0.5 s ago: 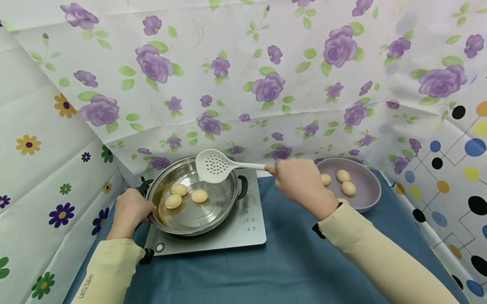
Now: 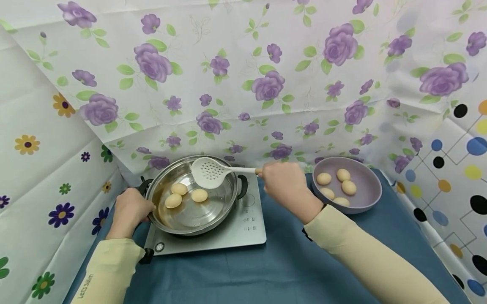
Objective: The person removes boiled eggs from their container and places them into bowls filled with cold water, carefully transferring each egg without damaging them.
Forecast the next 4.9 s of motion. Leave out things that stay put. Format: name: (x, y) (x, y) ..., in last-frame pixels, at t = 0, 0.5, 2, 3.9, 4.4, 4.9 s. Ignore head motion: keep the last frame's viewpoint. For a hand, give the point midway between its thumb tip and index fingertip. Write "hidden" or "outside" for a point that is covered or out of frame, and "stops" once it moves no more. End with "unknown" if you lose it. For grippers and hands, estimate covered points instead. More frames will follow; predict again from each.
white slotted spoon with wooden grip: (226, 171) (222, 176) (206, 209) (233, 186) (253, 175) (273, 171)
light brown egg: (199, 195) (199, 195) (179, 223) (216, 192) (237, 177) (257, 172)
right hand: (263, 178) (258, 182) (249, 204) (280, 190) (304, 186) (322, 186)

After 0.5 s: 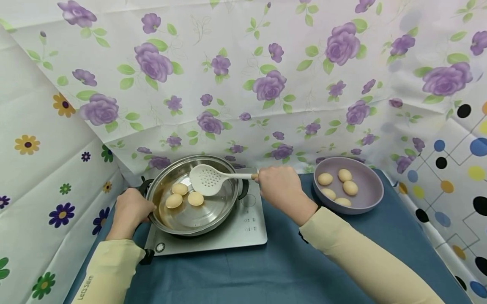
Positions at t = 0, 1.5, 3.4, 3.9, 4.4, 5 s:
white slotted spoon with wooden grip: (223, 177) (207, 209) (234, 187) (254, 176) (274, 171) (309, 169)
light brown egg: (196, 198) (179, 224) (217, 193) (238, 178) (258, 173) (291, 168)
right hand: (259, 183) (250, 204) (281, 191) (305, 186) (324, 187) (351, 187)

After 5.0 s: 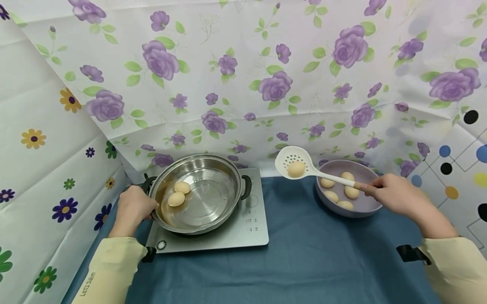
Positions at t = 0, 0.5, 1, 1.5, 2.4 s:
white slotted spoon with wooden grip: (313, 171) (336, 171) (352, 173) (361, 176) (364, 177)
light brown egg: (296, 169) (319, 168) (333, 170) (341, 173) hidden
right hand: (355, 190) (379, 197) (393, 202) (402, 206) (403, 205)

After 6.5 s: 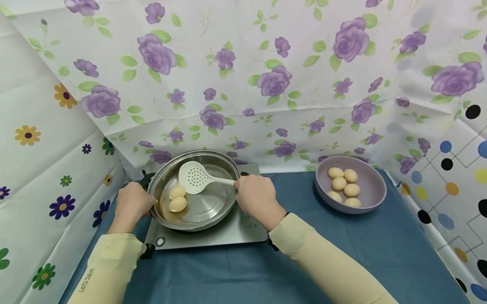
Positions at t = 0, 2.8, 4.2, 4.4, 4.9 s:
white slotted spoon with wooden grip: (209, 179) (223, 194) (221, 192) (218, 197) (214, 199)
light brown egg: (177, 193) (197, 216) (202, 217) (184, 218) (198, 216)
light brown egg: (178, 204) (225, 201) (202, 174) (198, 178) (185, 185)
right hand: (236, 191) (262, 190) (261, 185) (257, 190) (252, 195)

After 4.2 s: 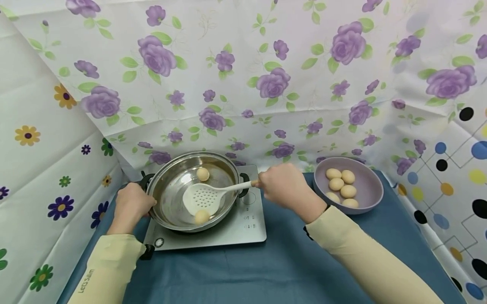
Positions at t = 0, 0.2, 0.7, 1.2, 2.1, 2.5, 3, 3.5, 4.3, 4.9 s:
white slotted spoon with wooden grip: (221, 193) (217, 197) (213, 199) (207, 205) (224, 185) (246, 178) (280, 169) (314, 166) (351, 172) (354, 174)
light brown egg: (202, 217) (183, 219) (198, 217) (184, 219) (202, 193) (225, 183) (261, 168) (295, 164) (331, 169) (329, 172)
light brown egg: (202, 174) (199, 178) (186, 185) (187, 192) (190, 207) stops
right hand: (260, 186) (256, 190) (251, 195) (250, 198) (268, 191) (293, 188) (327, 185) (356, 186) (391, 200) (394, 200)

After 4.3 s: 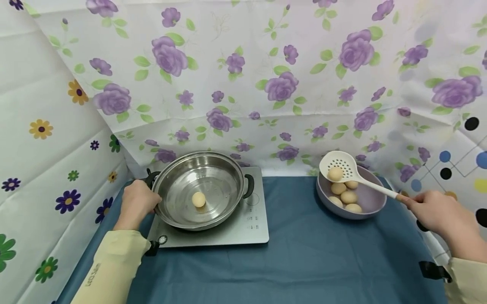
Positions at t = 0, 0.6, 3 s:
white slotted spoon with wooden grip: (356, 177) (359, 178) (251, 156)
right hand: (396, 206) (398, 205) (296, 177)

